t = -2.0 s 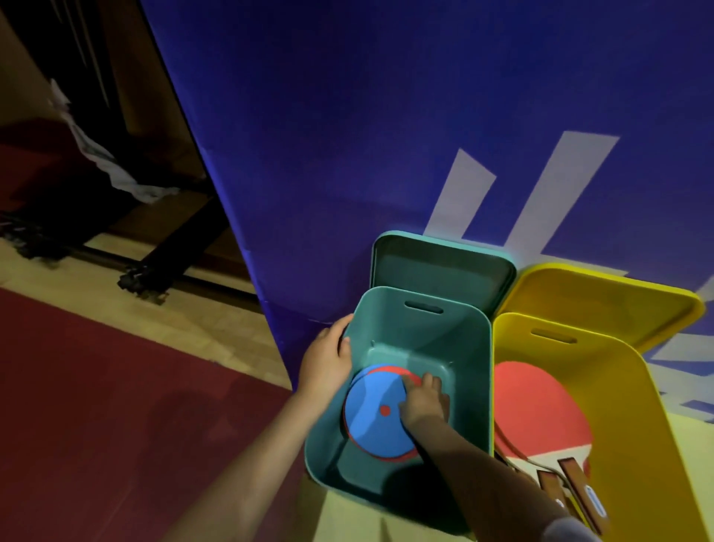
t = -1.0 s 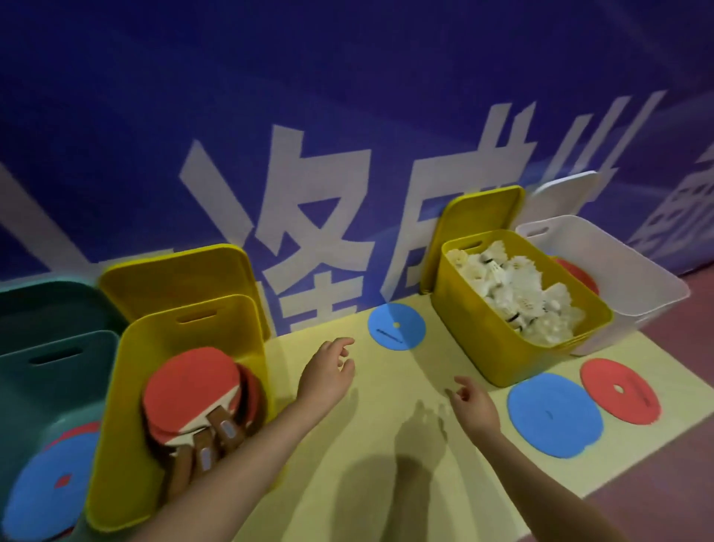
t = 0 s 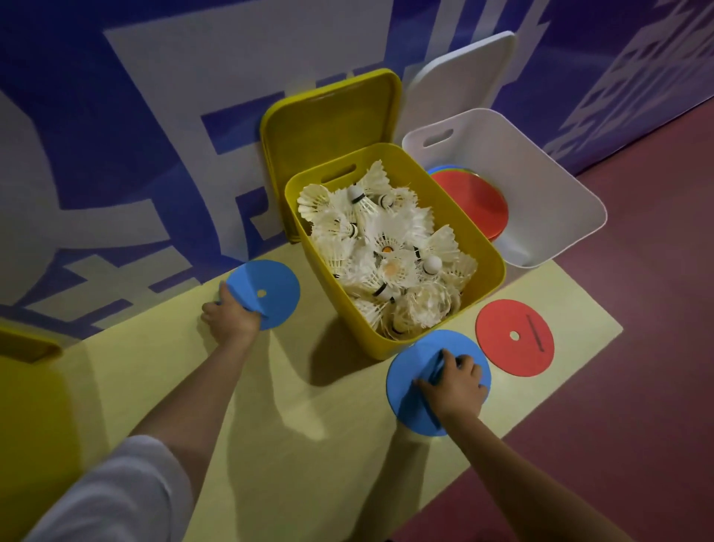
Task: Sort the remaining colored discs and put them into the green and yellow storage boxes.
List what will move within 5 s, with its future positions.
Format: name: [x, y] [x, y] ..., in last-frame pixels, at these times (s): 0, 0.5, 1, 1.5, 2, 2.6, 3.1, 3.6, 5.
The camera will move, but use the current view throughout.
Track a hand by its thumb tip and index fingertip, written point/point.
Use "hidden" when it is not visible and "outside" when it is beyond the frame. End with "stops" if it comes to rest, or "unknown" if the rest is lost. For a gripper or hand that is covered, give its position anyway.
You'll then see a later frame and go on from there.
blue disc: [262, 294] [280, 293] [205, 337] outside outside outside hidden hidden hidden
blue disc: [431, 389] [429, 393] [338, 435] outside outside outside outside outside outside
left hand: [260, 312]/[224, 288] [280, 302]/[252, 274] [180, 332]/[171, 300] outside outside outside outside outside [420, 377]/[395, 359]
right hand: [414, 375]/[445, 349] [415, 374]/[450, 357] [371, 413]/[373, 387] [22, 408]/[21, 369] outside outside outside outside [490, 342]/[501, 331]

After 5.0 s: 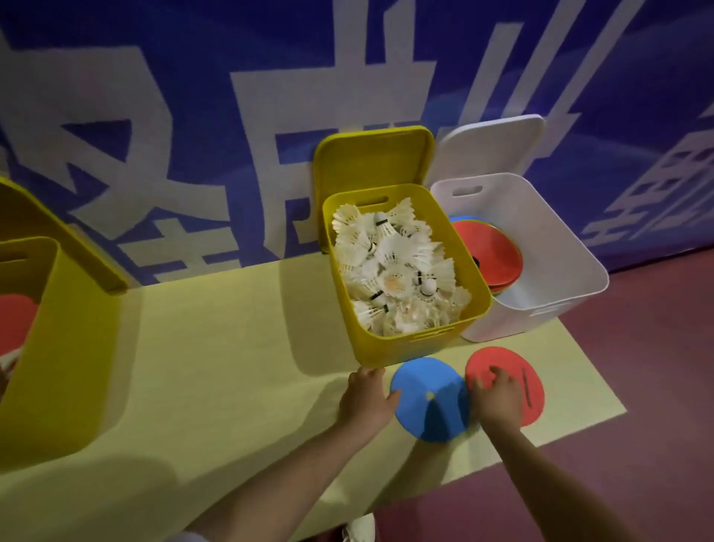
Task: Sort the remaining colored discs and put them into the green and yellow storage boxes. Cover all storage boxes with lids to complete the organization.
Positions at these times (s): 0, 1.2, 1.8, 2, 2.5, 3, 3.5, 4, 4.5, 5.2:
blue disc: [430, 398] [336, 399] outside outside outside outside outside stops
red disc: [505, 383] [420, 396] [100, 398] outside outside outside outside outside stops
left hand: [398, 388]/[382, 369] [313, 386]/[318, 354] outside outside outside outside outside outside outside outside
right hand: [477, 380]/[491, 375] [458, 388]/[455, 371] [178, 374]/[179, 354] [89, 332]/[82, 309] outside outside outside outside outside outside

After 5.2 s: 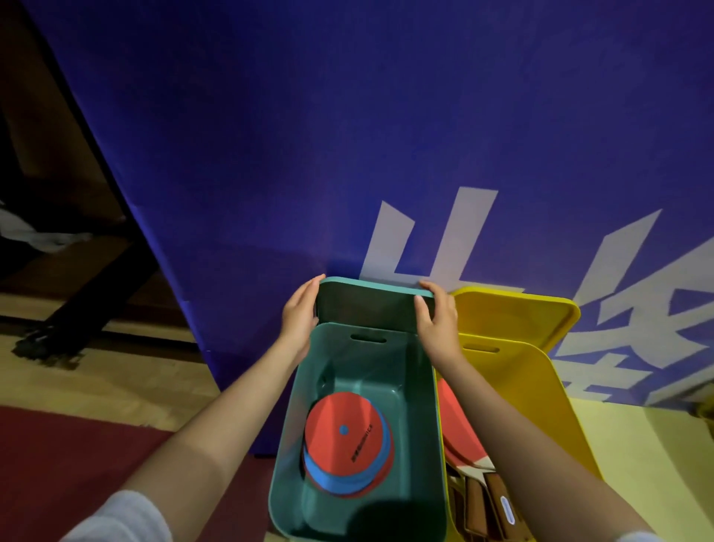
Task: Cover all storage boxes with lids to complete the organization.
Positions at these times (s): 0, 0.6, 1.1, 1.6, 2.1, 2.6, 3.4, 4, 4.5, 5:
green box lid: [374, 306] [390, 306] [361, 420] [367, 432] [361, 435] [363, 428] [367, 426] [363, 426] [368, 429] [366, 438]
left hand: [319, 285]/[326, 278] [305, 250]/[323, 250] [285, 457]/[275, 409] [288, 473]/[280, 432] [285, 481]/[276, 439] [288, 472]/[289, 436] [288, 467]/[294, 431] [297, 444]/[292, 396] [318, 335]/[320, 320] [316, 329]/[325, 322]
right hand: [418, 296]/[419, 282] [492, 280]/[464, 287] [431, 464]/[441, 426] [425, 506]/[448, 456] [425, 510]/[445, 463] [430, 507]/[437, 464] [438, 513]/[440, 465] [420, 437]/[427, 405] [412, 337]/[411, 328] [403, 329]/[409, 326]

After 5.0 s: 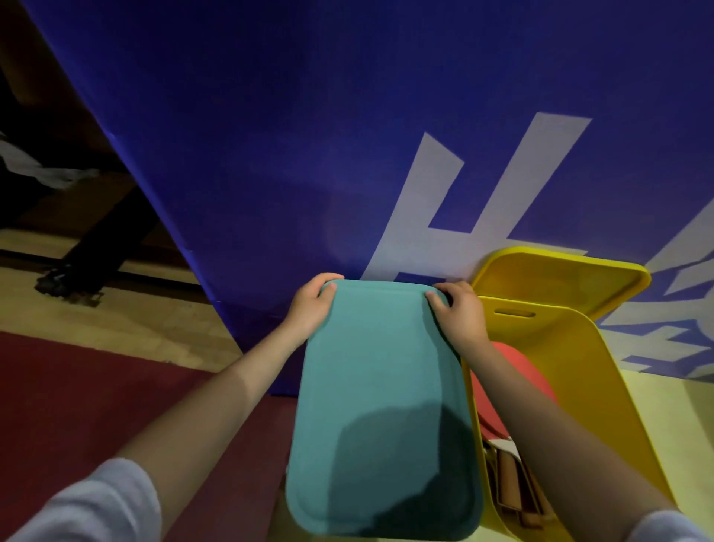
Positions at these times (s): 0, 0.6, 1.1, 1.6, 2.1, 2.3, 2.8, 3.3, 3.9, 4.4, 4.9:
green box lid: [384, 402] [378, 388] [366, 389] [385, 399] [383, 397] [387, 397] [384, 407] [383, 397] [384, 403] stops
yellow box lid: [560, 282] [560, 282] [560, 282] [560, 282] [560, 282] [560, 282] [560, 282] [560, 282] [560, 282] [560, 282] [577, 283]
left hand: [332, 287]/[342, 279] [326, 286]/[329, 275] [323, 286]/[330, 275] [323, 299]/[326, 288] [313, 405]/[309, 369] [309, 441]/[297, 403] [344, 502]/[344, 449] [300, 458]/[324, 423] [371, 421]/[364, 402] [509, 280]/[484, 250] [516, 246]/[516, 244]
right hand: [431, 291]/[437, 287] [444, 293]/[438, 303] [441, 291]/[443, 289] [442, 298]/[444, 290] [385, 484]/[387, 430] outside/[358, 465] [432, 530]/[431, 462] [415, 529]/[417, 468] [470, 465]/[452, 431] [650, 293]/[674, 272] [677, 260]/[664, 261]

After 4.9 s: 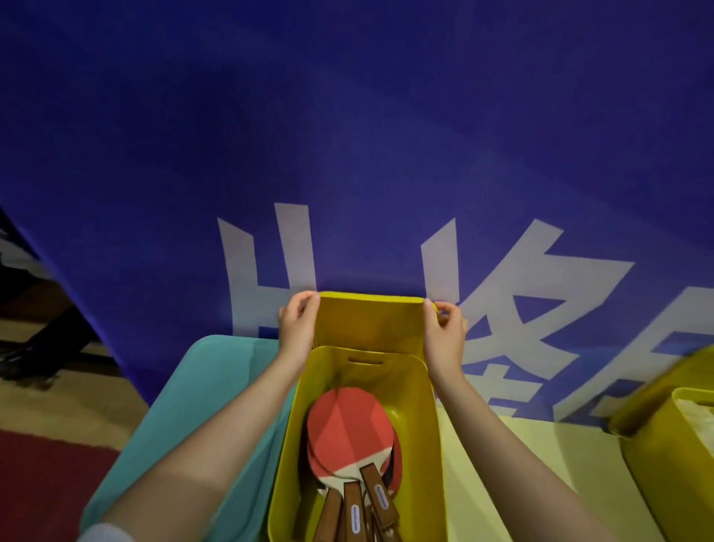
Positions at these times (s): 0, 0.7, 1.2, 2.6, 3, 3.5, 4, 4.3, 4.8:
yellow box lid: [371, 323] [363, 360] [356, 438] [366, 447] [370, 459] [360, 445] [362, 432] [364, 429] [365, 423]
left hand: [315, 295]/[319, 294] [268, 326]/[272, 340] [294, 485]/[295, 438] [325, 379]/[319, 355] [324, 348]/[329, 342] [320, 400]/[311, 380] [316, 469]/[311, 436] [316, 469]/[311, 436] [302, 493]/[302, 457]
right hand: [429, 299]/[432, 302] [450, 359]/[443, 370] [412, 489]/[439, 471] [420, 384]/[431, 372] [421, 365]/[421, 359] [418, 418]/[432, 396] [431, 486]/[443, 452] [432, 488]/[443, 456] [433, 489]/[444, 460]

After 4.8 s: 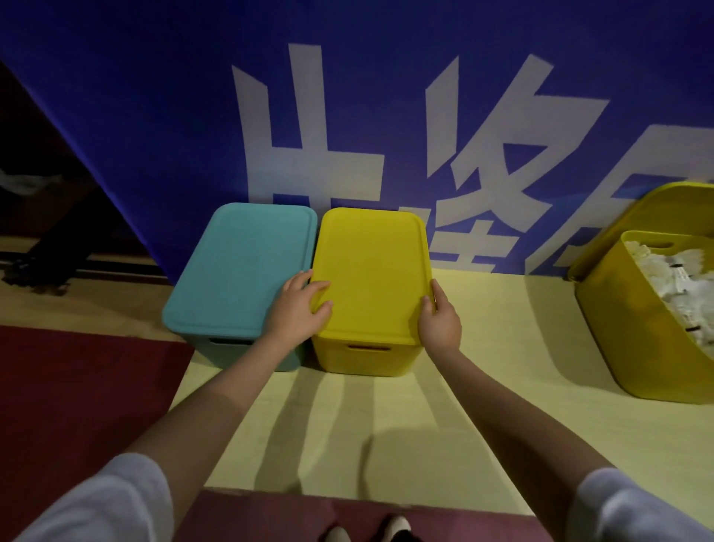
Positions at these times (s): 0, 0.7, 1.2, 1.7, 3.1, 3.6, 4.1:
yellow box lid: [370, 274] [330, 267] stops
yellow box lid: [653, 217] [653, 217] [653, 217] [659, 216] outside [704, 301] [675, 300]
left hand: [330, 300]/[326, 280] [521, 258]/[524, 245] [662, 231]/[644, 216] [672, 205]/[646, 189] outside outside/[689, 300] [672, 324]/[647, 304]
right hand: [428, 294]/[437, 280] [573, 272]/[566, 256] outside outside outside outside outside

